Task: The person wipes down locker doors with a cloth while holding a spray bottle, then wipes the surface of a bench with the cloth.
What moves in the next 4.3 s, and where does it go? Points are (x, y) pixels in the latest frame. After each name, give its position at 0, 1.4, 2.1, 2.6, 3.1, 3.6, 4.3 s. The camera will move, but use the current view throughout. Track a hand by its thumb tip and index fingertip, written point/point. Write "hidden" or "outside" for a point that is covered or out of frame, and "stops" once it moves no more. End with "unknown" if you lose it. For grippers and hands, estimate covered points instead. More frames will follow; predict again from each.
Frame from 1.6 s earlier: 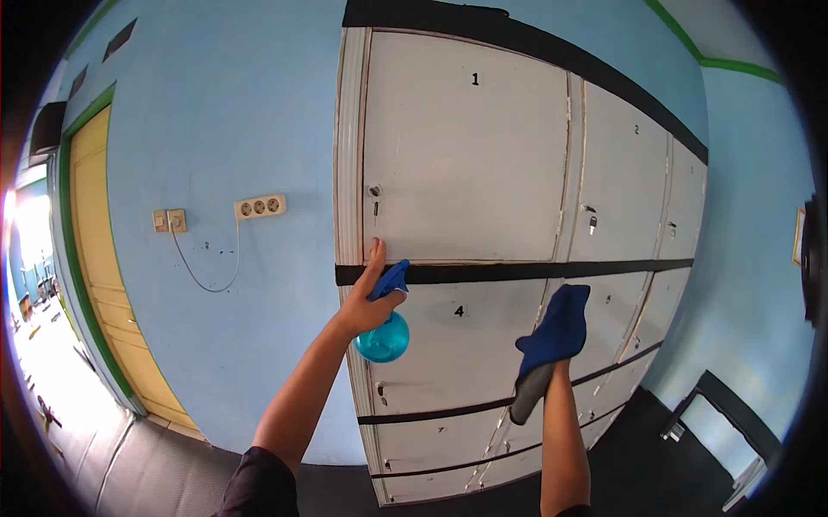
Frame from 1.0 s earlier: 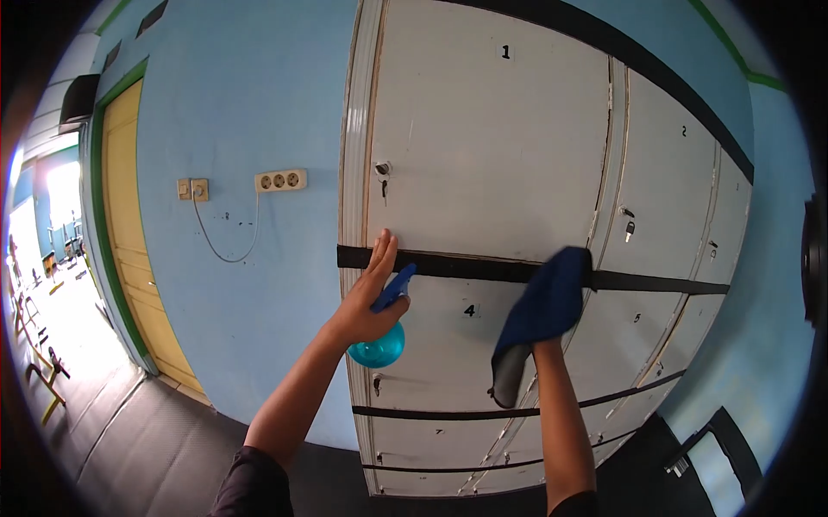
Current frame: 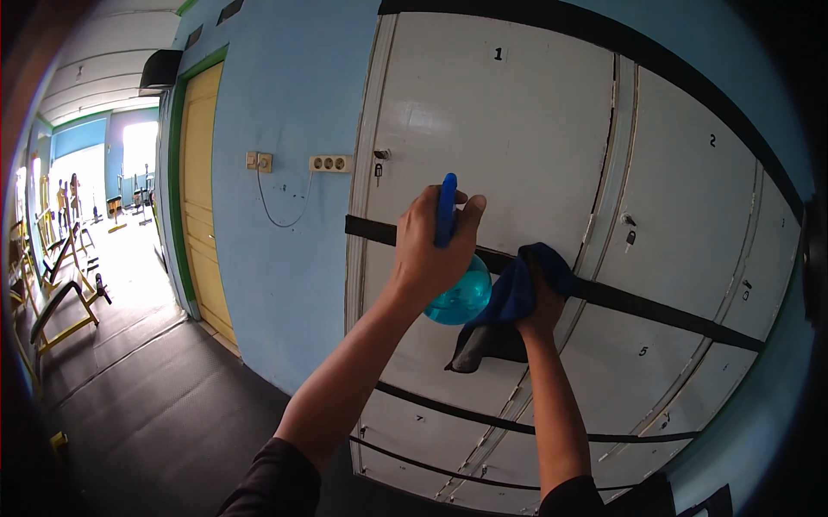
teal spray bottle with blue trigger: (454, 269) (407, 348) (417, 450) (408, 503) outside outside outside
blue and gray cleaning cloth: (510, 301) (513, 304) (586, 370) outside outside outside outside
left hand: (476, 202)/(457, 207) (421, 305)/(411, 298) (424, 427)/(420, 420) (413, 487)/(410, 479) (403, 508)/(398, 503) outside outside/(349, 503)
right hand: (516, 282)/(530, 250) (518, 284)/(535, 257) (581, 368)/(602, 350) (626, 509)/(651, 497) outside outside outside

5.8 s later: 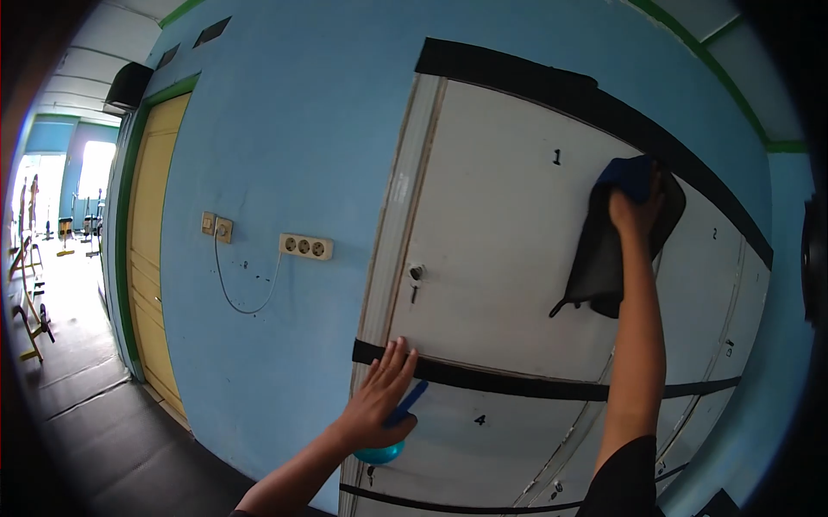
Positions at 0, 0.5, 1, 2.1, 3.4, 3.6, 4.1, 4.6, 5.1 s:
teal spray bottle with blue trigger: (386, 439) hidden hidden (384, 435) (394, 359) (392, 360) (343, 380) (329, 399) (260, 407)
blue and gray cleaning cloth: (620, 226) (477, 167) (451, 188) (409, 242) (462, 315) (498, 343) (510, 342) (434, 380) (595, 357)
right hand: (609, 183)/(645, 159) (444, 134)/(483, 82) (426, 159)/(445, 108) (378, 251)/(389, 185) (450, 308)/(429, 260) (500, 341)/(494, 288) (501, 343)/(492, 299) (444, 392)/(420, 354) (616, 343)/(633, 329)

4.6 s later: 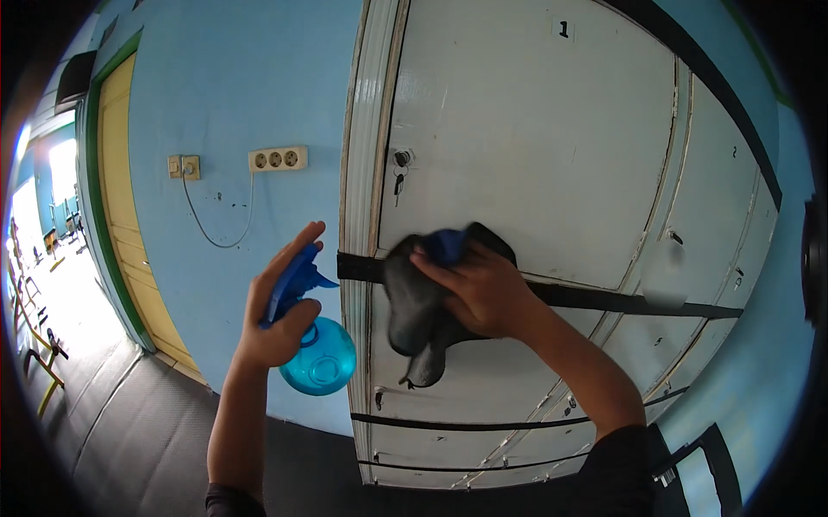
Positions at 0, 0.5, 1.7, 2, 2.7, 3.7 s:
teal spray bottle with blue trigger: (312, 336) (239, 361) (227, 372) (284, 460) outside (296, 473)
blue and gray cleaning cloth: (436, 292) (608, 261) (309, 254) (356, 383) outside (416, 321)
left hand: (305, 314)/(316, 230) (239, 343)/(238, 268) (226, 356)/(226, 291) (306, 452)/(319, 414) outside (290, 454)/(278, 422)
right hand: (449, 305)/(416, 262) (630, 247)/(649, 235) (285, 242)/(352, 187) (329, 371)/(364, 342) (526, 511)/(525, 508) (368, 328)/(376, 301)

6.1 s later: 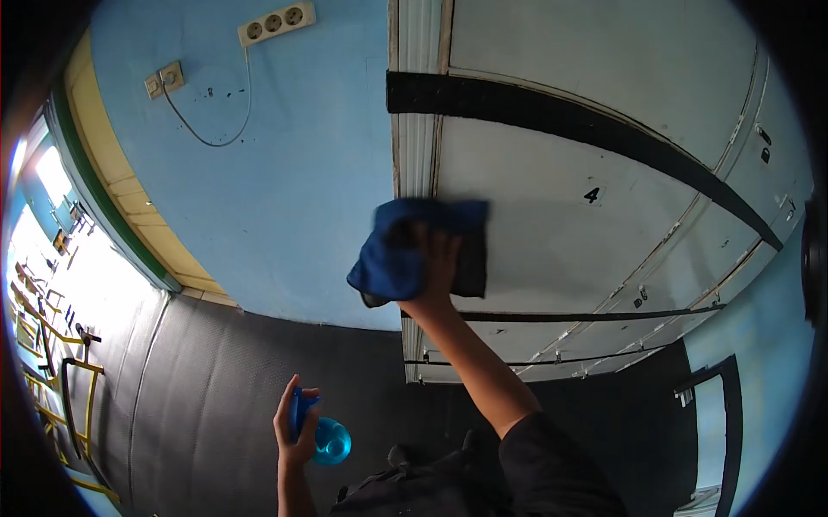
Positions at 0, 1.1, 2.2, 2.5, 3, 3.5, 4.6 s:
teal spray bottle with blue trigger: (321, 433) (336, 418) (317, 422) (321, 445) (356, 453) (484, 490) (417, 418)
blue and gray cleaning cloth: (414, 252) (501, 299) (418, 313) (412, 307) (423, 384) (518, 428) (558, 326)
left hand: (314, 412)/(297, 378) (334, 399)/(324, 365) (314, 405)/(302, 373) (318, 425)/(307, 394) (362, 437)/(358, 403) (499, 480)/(513, 445) (418, 409)/(408, 392)
right hand: (419, 250)/(418, 238) (512, 288)/(491, 296) (430, 293)/(413, 303) (422, 282)/(405, 296) (428, 393)/(422, 389) (506, 422)/(524, 404) (589, 331)/(588, 309)

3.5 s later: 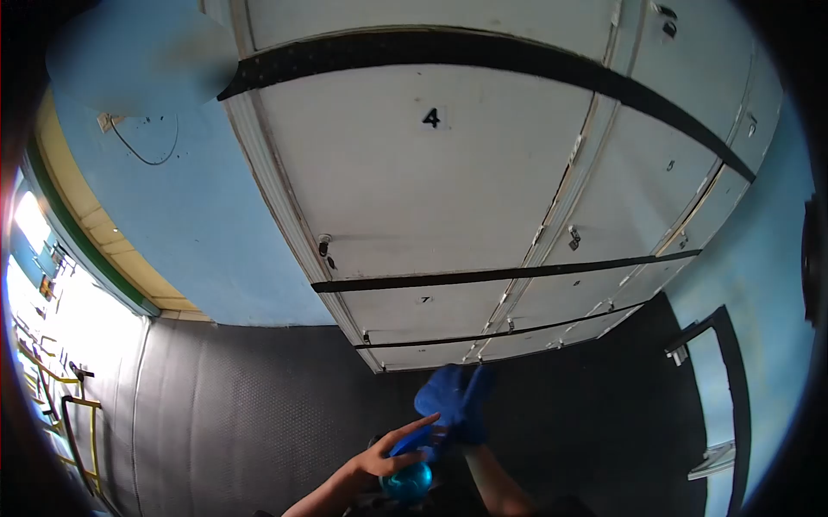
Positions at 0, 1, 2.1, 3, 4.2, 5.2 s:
teal spray bottle with blue trigger: (408, 468) (371, 402) (378, 396) (380, 372) (375, 366) (362, 372)
blue and gray cleaning cloth: (455, 401) (495, 288) (450, 301) (408, 320) (483, 319) (465, 337)
left hand: (424, 457)/(436, 417) (369, 393)/(355, 376) (374, 386)/(361, 371) (378, 362)/(366, 343) (373, 352)/(362, 335) (362, 365)/(357, 344)
right hand: (441, 394)/(458, 373) (527, 289)/(520, 263) (445, 300)/(457, 286) (405, 324)/(392, 317) (475, 322)/(485, 304) (448, 335)/(460, 324)

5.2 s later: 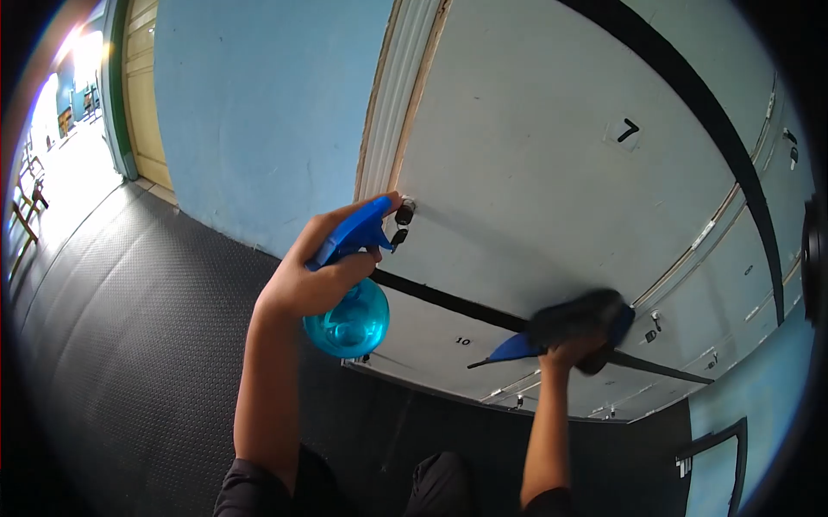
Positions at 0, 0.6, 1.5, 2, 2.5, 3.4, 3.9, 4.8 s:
teal spray bottle with blue trigger: (348, 293) (279, 363) (305, 397) (318, 396) (314, 417) (299, 429) (299, 436) (315, 449)
blue and gray cleaning cloth: (572, 330) (354, 252) (511, 358) (381, 329) (492, 379) (469, 381) (394, 376) (506, 403)
left hand: (361, 272)/(377, 210) (275, 345)/(266, 286) (301, 388)/(312, 331) (312, 391)/(321, 334) (309, 407)/(316, 353) (295, 428)/(295, 378) (307, 431)/(265, 391) (315, 445)/(331, 393)
right hand: (537, 320)/(572, 302) (347, 252)/(344, 223) (520, 337)/(535, 337) (356, 328)/(347, 305) (508, 372)/(500, 374) (459, 387)/(466, 370) (386, 354)/(390, 356) (500, 424)/(503, 407)

